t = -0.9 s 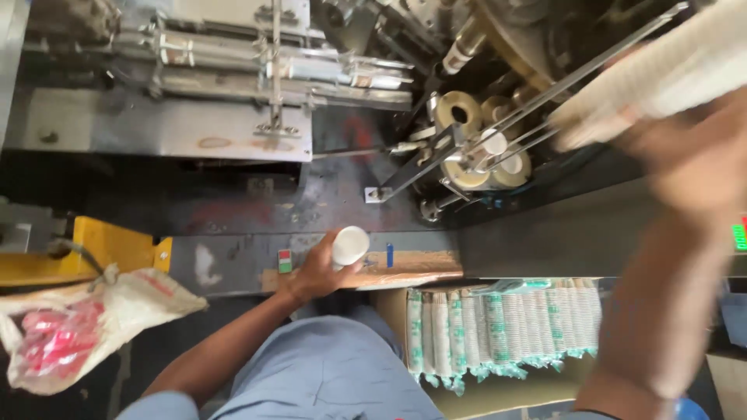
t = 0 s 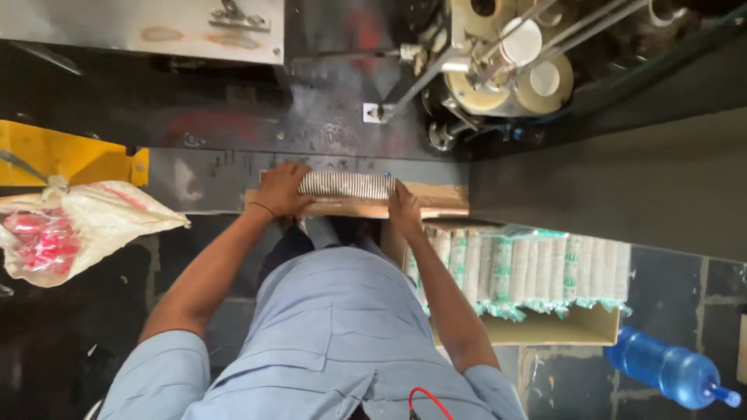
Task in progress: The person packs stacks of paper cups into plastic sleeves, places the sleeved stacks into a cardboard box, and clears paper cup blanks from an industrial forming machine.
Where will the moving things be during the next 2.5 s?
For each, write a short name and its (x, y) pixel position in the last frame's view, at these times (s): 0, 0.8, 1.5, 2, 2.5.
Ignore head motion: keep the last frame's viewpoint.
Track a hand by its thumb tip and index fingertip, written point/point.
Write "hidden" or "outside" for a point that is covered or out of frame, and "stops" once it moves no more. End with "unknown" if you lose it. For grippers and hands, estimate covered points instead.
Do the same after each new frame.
clear plastic sleeve with green print: hidden hidden (517, 235) (523, 252) (647, 350)
left hand: (314, 198)/(312, 168) (378, 204)/(386, 176) (316, 201)/(317, 166) (403, 242)/(411, 231) (515, 255)/(532, 235)
right hand: (392, 193)/(393, 181) (429, 181)/(430, 171) (491, 238)/(493, 245) (503, 280)/(512, 279) (614, 374)/(605, 368)

